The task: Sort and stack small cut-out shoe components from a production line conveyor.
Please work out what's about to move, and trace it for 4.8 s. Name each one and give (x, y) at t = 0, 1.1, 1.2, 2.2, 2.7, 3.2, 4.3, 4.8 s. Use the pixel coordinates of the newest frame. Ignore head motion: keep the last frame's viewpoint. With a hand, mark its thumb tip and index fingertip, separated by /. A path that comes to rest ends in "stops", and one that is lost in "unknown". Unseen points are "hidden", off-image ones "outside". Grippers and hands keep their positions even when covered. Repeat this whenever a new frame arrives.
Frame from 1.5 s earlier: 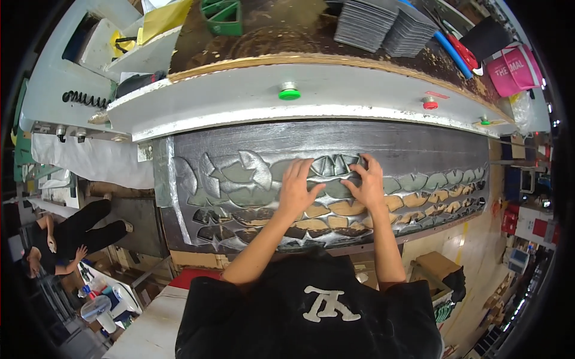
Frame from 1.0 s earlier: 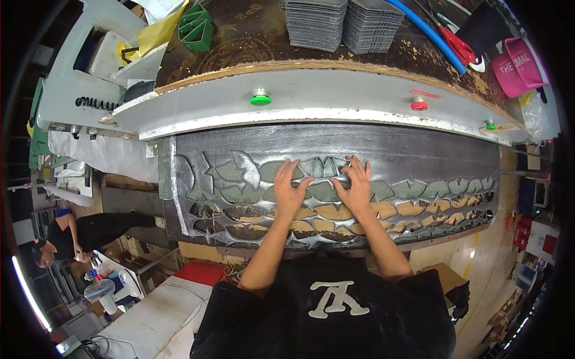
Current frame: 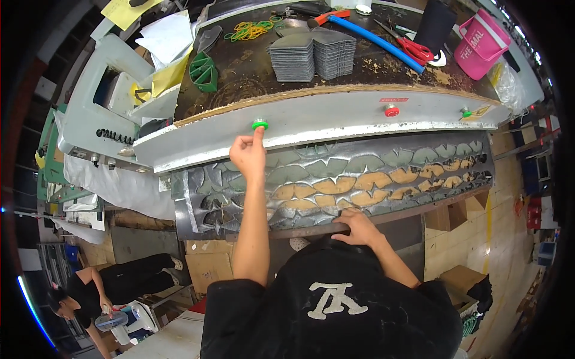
green cutting die: (314, 149) (314, 149) (314, 149) (359, 207) (360, 174) (359, 176) hidden hidden
sliding cutting board with gray sheet: (328, 175) (330, 173) (329, 175) (339, 199) (339, 199) (339, 199) (352, 163) (344, 161)
left hand: (261, 131)/(259, 146) (310, 232)/(304, 225) (310, 231)/(305, 225) (297, 183)/(293, 183) (349, 187)/(339, 173) (348, 188)/(338, 178) (299, 162)/(282, 152) (351, 219)/(343, 207)
right hand: (335, 235)/(337, 221) (345, 233)/(349, 223) (345, 236)/(349, 227) (360, 206)/(365, 193) (372, 182)/(375, 177) (370, 182)/(373, 178) (379, 223)/(382, 207) (379, 216)/(387, 202)

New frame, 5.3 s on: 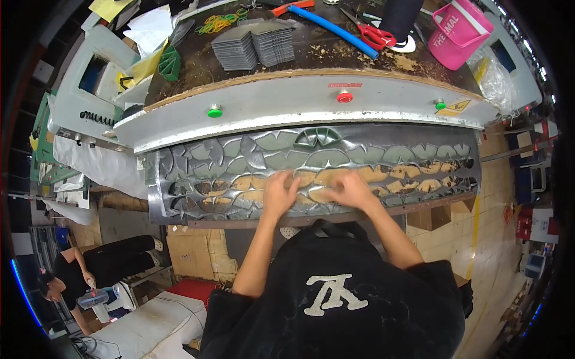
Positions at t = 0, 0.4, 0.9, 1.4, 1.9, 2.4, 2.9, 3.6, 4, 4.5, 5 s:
green cutting die: (317, 137) (321, 174) (349, 196) (356, 202) (345, 206) (352, 155) (354, 156) (356, 140) hidden hidden hidden
sliding cutting board with gray sheet: (310, 166) (315, 180) (315, 180) (315, 180) (315, 180) (315, 180) (315, 180) (315, 180) (316, 151) (318, 140) (320, 137)
gray cut-out shoe piece: hidden hidden (322, 161) (331, 205) (322, 198) (265, 167) stops
left hand: (302, 183)/(292, 172) (313, 190)/(295, 167) (317, 155)/(304, 139) (330, 210)/(324, 209) (312, 188)/(311, 189) (335, 164)/(327, 150) (346, 167)/(333, 151) (342, 168)/(332, 157) (345, 189)/(336, 190) (344, 189)/(337, 177) (339, 188)/(334, 176)
right hand: (326, 199)/(335, 188) (323, 181)/(328, 163) (342, 202)/(348, 191) (349, 213)/(352, 202) (338, 215)/(337, 201) (359, 168)/(367, 157) (361, 166)/(368, 159) (378, 156)/(386, 147) (426, 100)/(425, 110) (373, 188)/(380, 175) (374, 187)/(379, 175)

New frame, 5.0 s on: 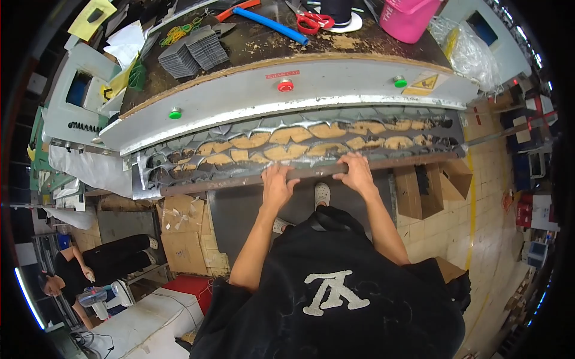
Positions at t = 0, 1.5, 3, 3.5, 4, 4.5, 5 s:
green cutting die: hidden (310, 158) (347, 147) (357, 146) (354, 143) (354, 142) (359, 132)
sliding cutting board with gray sheet: (295, 133) (293, 174) stops
pale green pen: hidden hidden hidden hidden hidden (79, 255) (78, 267)
left hand: (297, 179)/(291, 167) (291, 153)/(285, 140) (286, 12)/(276, 10) (311, 6)/outside outside (81, 250)/(85, 242) (80, 264)/(83, 260)
right hand: (336, 177)/(340, 165) (316, 167)/(313, 147) (354, 154)/(360, 144) (362, 154)/(369, 145) (359, 152)/(365, 143) (362, 147)/(369, 139) (362, 137)/(370, 132)

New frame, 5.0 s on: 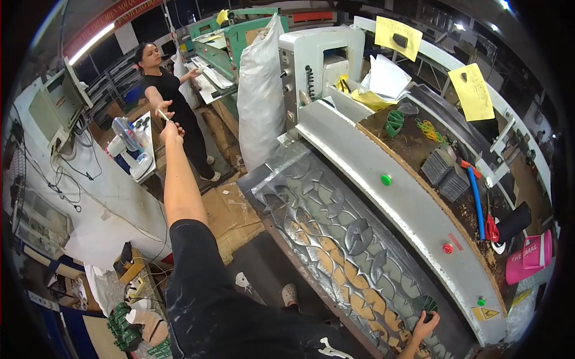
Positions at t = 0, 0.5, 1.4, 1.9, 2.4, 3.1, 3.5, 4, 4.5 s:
green cutting die: (428, 306) (424, 306) (421, 299) (421, 300) (435, 297) hidden hidden (433, 300) (412, 309)
sliding cutting board with gray sheet: (355, 260) (355, 260) (355, 260) (355, 260) (355, 260) (408, 278) (416, 285) (410, 297) (410, 297)
left hand: (168, 118)/(174, 121) (202, 130)/(209, 135) (411, 300)/(415, 289) (410, 300)/(413, 290) (413, 304)/(419, 291) (392, 320)/(398, 308) (392, 313)/(398, 304) (405, 313)/(412, 296) (391, 322)/(399, 299)
right hand: (426, 311)/(432, 313) (422, 312)/(431, 312) (422, 311)/(425, 310) (422, 311)/(424, 311) (441, 307)/(445, 308) (404, 334)/(412, 329) (405, 329)/(414, 325) (418, 306)/(431, 299) (401, 308)/(413, 300)

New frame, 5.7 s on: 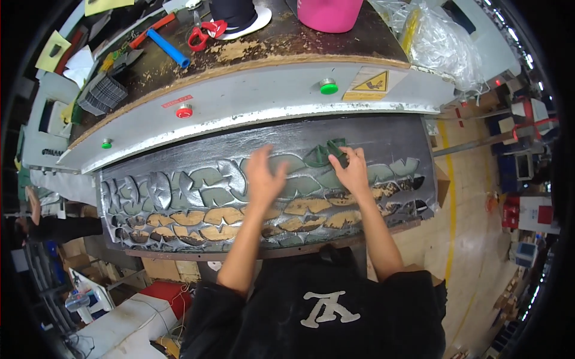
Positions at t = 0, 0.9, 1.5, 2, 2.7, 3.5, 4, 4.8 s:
green cutting die: (327, 153) (318, 155) hidden hidden hidden (335, 202) (350, 198) (347, 164)
sliding cutting board with gray sheet: (261, 187) (261, 187) (262, 171) (265, 163) (257, 164) (255, 194) stops
gray cut-out shoe piece: hidden hidden hidden hidden hidden hidden (323, 197) (312, 151)
left hand: (282, 165)/(268, 147) (313, 167)/(294, 151) (330, 106)/(315, 116) (312, 205)/(300, 201) (310, 218)/(302, 208) (291, 170)/(283, 157) (311, 183)/(310, 182) (347, 172)/(336, 160)
right hand: (330, 159)/(341, 150) (331, 162)/(338, 154) (340, 222)/(342, 213) (346, 213)/(347, 196) (343, 214)/(347, 200) (326, 208)/(330, 186) (351, 198)/(355, 179) (369, 169)/(373, 165)

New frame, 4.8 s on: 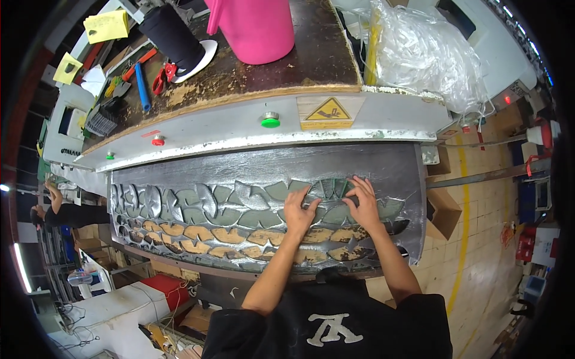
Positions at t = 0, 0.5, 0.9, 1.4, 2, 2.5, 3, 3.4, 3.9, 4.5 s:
green cutting die: (330, 188) (329, 189) (332, 164) (332, 164) (332, 164) (332, 164) (358, 220) (366, 212) (363, 189) (363, 190)
sliding cutting board with gray sheet: (247, 211) (247, 211) (247, 211) (252, 177) (253, 170) (257, 212) stops
left hand: (319, 200)/(309, 187) (318, 198)/(308, 186) (293, 151)/(287, 154) (300, 225)/(291, 223) (297, 232)/(293, 220) (304, 211)/(295, 192) (317, 226)/(306, 207) (272, 197)/(260, 193) (359, 205)/(350, 184) (356, 201)/(346, 183)
right hand: (345, 199)/(350, 195) (346, 196)/(351, 192) (347, 198)/(357, 183) (341, 233)/(346, 220) (337, 232)/(342, 218) (327, 207)/(333, 190) (349, 232)/(364, 214) (371, 209)/(376, 196) (376, 203)/(386, 191) (374, 202)/(387, 192)

